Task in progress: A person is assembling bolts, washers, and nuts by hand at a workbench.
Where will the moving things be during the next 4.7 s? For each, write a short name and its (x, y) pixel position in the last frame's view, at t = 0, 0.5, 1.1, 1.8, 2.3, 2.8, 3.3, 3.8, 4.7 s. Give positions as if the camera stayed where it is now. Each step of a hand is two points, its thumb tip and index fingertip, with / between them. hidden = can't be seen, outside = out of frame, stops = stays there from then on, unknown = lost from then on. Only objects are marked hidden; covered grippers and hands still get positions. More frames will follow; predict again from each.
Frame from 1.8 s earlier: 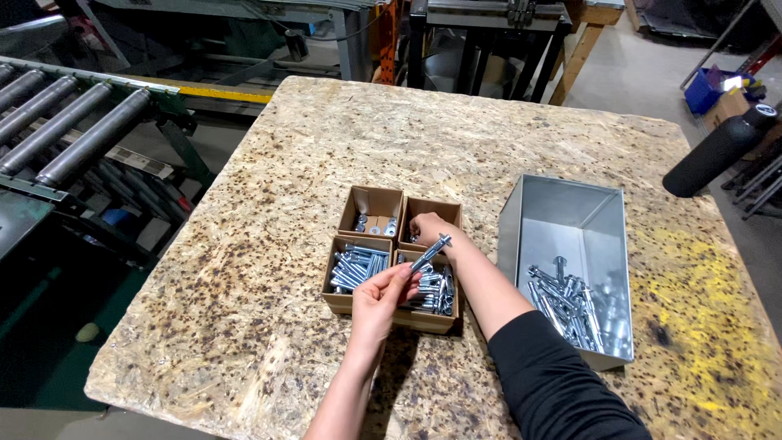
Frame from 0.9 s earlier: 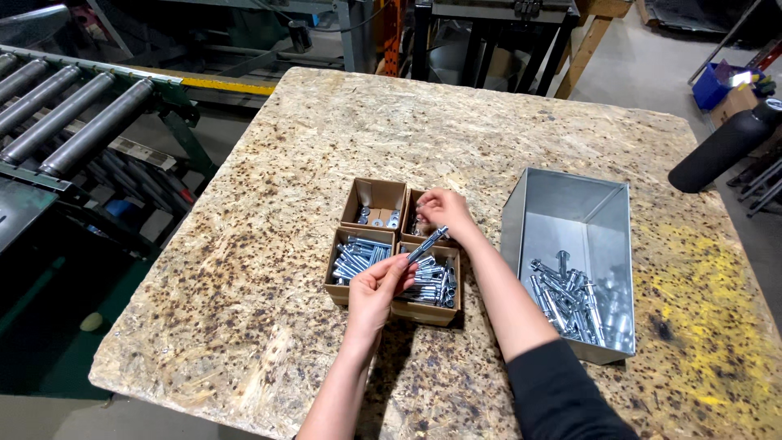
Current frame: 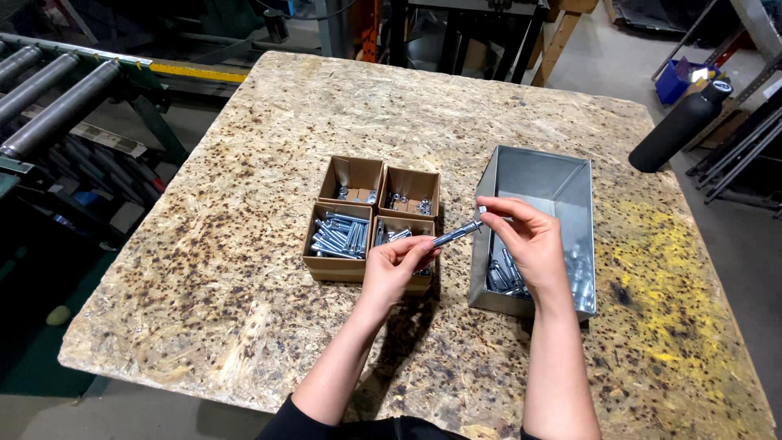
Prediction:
steel anchor bolt with sleeve and washer: (455, 233) (457, 227) (455, 230) (441, 224) (415, 215) (398, 208) (400, 212) (406, 212) (421, 215)
small steel nut: (481, 210) (488, 211) (484, 219) hidden hidden hidden hidden hidden (444, 198)
left hand: (432, 240)/(435, 234) (431, 236)/(434, 230) (431, 240)/(433, 231) (421, 238)/(423, 230) (395, 229)/(397, 222) (375, 229)/(380, 218) (377, 233)/(380, 220) (383, 234)/(386, 221) (397, 226)/(398, 217)
right hand: (482, 214)/(483, 198) (487, 216)/(487, 199) (481, 223)/(477, 212) (482, 228)/(485, 202) (417, 295)/(416, 286) (334, 397)/(334, 387) (319, 422)/(327, 410) (348, 410)/(349, 398) (446, 201)/(446, 189)

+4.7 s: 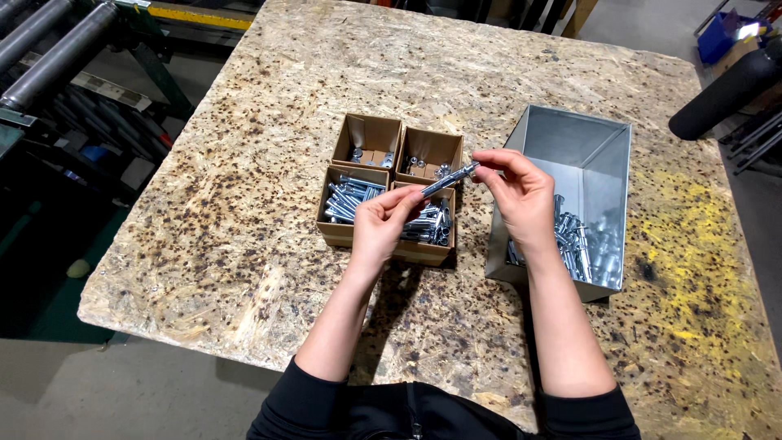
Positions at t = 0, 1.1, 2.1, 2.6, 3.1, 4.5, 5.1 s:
steel anchor bolt with sleeve and washer: (446, 181) (464, 189) (466, 194) (479, 192) hidden hidden hidden
small steel nut: (474, 164) (493, 180) (499, 187) (509, 180) hidden hidden hidden
left hand: (420, 193)/(421, 183) (436, 197)/(437, 188) (441, 201)/(442, 192) (450, 200)/(454, 190) (435, 197)/(434, 176) (365, 209)/(357, 197) (352, 201)/(345, 193)
right hand: (476, 167)/(477, 153) (515, 164)/(499, 196) (503, 177)/(491, 206) (480, 193)/(473, 182) (551, 218)/(558, 226) (469, 196)/(467, 194) (468, 204)/(466, 202)

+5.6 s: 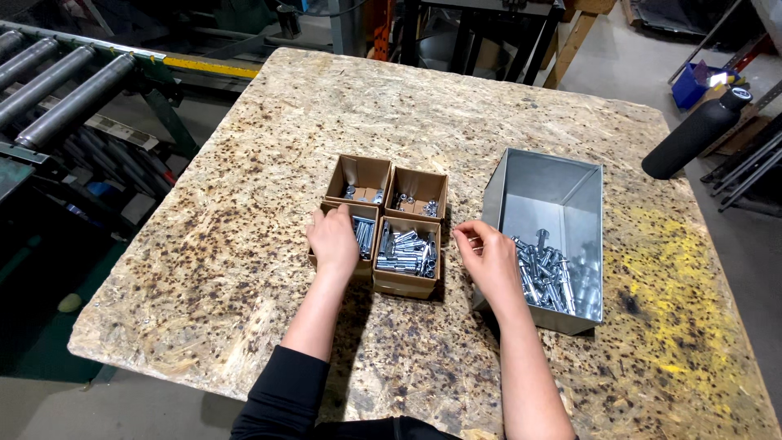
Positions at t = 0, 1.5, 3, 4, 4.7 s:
threaded steel bolt: hidden (426, 198) (460, 219) (392, 193) (373, 188)
steel anchor sleeve: hidden hidden (500, 193) (393, 191) (374, 187)
left hand: (343, 225)/(345, 225) (402, 214)/(410, 219) (433, 231)/(438, 228) (377, 212)/(385, 209) (358, 206)/(366, 202)
right hand: (454, 237)/(452, 234) (424, 246)/(423, 247) (493, 198)/(492, 189) (370, 180)/(368, 172) (357, 205)/(358, 203)

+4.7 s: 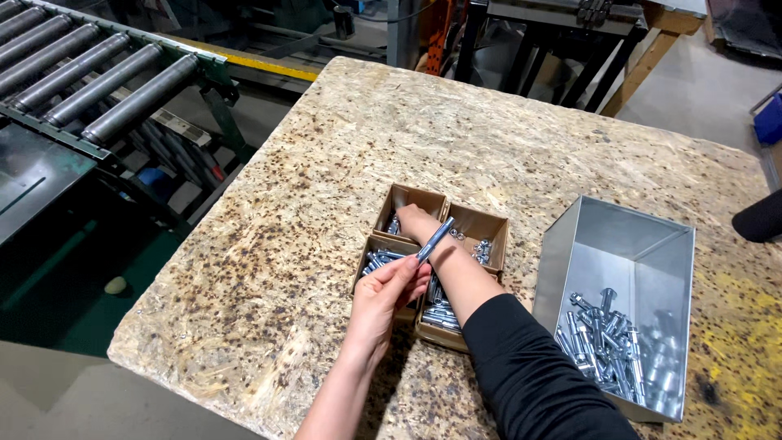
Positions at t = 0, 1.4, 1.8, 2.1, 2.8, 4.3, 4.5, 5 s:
threaded steel bolt: (433, 242) (456, 257) (517, 291) (499, 289) (471, 269) (469, 260) (487, 271) (506, 294)
steel anchor sleeve: (434, 241) (458, 255) (519, 290) (501, 288) (472, 268) (470, 259) (489, 270) (507, 292)
flat steel washer: hidden hidden (550, 265) (526, 276) (487, 252) (485, 246) (506, 259) (529, 282)
small steel nut: hidden hidden hidden hidden hidden hidden (547, 256) (538, 284)
left hand: (415, 262)/(422, 255) (437, 276)/(441, 267) (495, 305)/(497, 297) (482, 304)/(484, 294) (451, 284)/(459, 279) (447, 277)/(453, 272) (464, 286)/(467, 281) (483, 304)/(487, 295)
right hand: (401, 231)/(402, 228) (482, 236)/(486, 223) (556, 274)/(559, 260) (529, 278)/(535, 264) (504, 225)/(509, 205) (503, 239)/(509, 228) (549, 261)/(547, 245) (535, 283)/(537, 270)

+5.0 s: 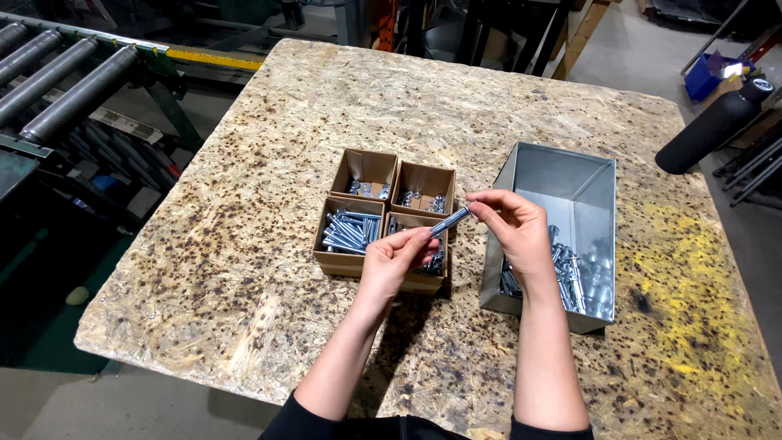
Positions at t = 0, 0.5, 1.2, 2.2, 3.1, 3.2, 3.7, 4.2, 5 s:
threaded steel bolt: (447, 222) (450, 217) (454, 223) (454, 227) (459, 227) (460, 228) (460, 230) (462, 231) (461, 239)
steel anchor sleeve: (448, 221) (451, 216) (455, 221) (457, 226) (462, 227) (462, 228) (462, 229) (464, 230) (468, 237)
flat steel washer: (466, 209) (470, 203) (475, 211) (476, 217) (483, 221) (482, 222) (484, 224) stops
small steel nut: (469, 204) (472, 199) (480, 209) (479, 215) (488, 220) (487, 221) (488, 223) (489, 223) (493, 231)
left hand: (428, 233)/(432, 228) (426, 231)/(431, 225) (431, 234)/(435, 227) (436, 238)/(437, 230) (438, 233)/(440, 226) (438, 234)/(440, 225) (441, 235)/(442, 227) (441, 237)/(443, 228) (449, 244)/(449, 234)
right hand: (466, 203)/(468, 192) (476, 207)/(471, 188) (498, 195)/(481, 196) (479, 210)/(478, 229) (494, 201)/(485, 236) (488, 212)/(487, 233) (484, 214)/(482, 239) (488, 216)/(483, 239) (490, 209)/(495, 250)

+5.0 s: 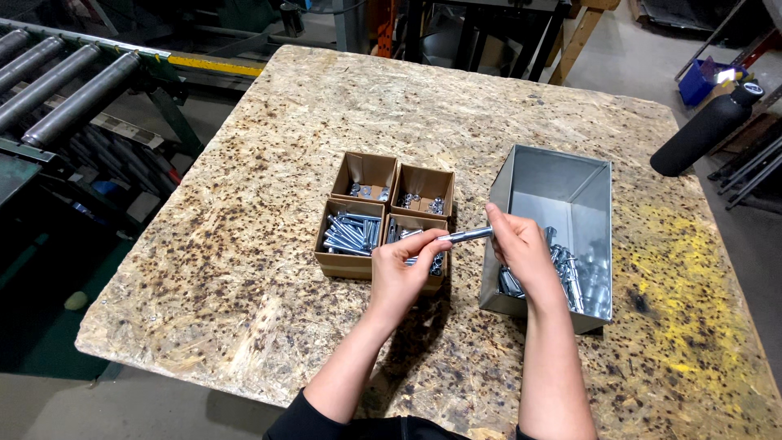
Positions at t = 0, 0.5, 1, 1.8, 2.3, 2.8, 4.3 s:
threaded steel bolt: (462, 237) (459, 233) (469, 221) hidden hidden hidden hidden
flat steel washer: (485, 225) (485, 227) (491, 210) hidden hidden hidden hidden
small steel nut: (492, 230) (489, 226) (495, 207) hidden hidden hidden hidden
left hand: (450, 241)/(450, 232) (441, 238)/(444, 231) (448, 234)/(448, 222) (402, 225)/(401, 210) (388, 234)/(380, 216) (383, 236)/(369, 218) (434, 238)/(436, 230)
right hand: (490, 208)/(495, 248) (488, 216)/(480, 244) (471, 224)/(468, 217) (548, 260)/(554, 254) (549, 271)/(554, 263) (488, 212)/(479, 205) (467, 218)/(463, 206)

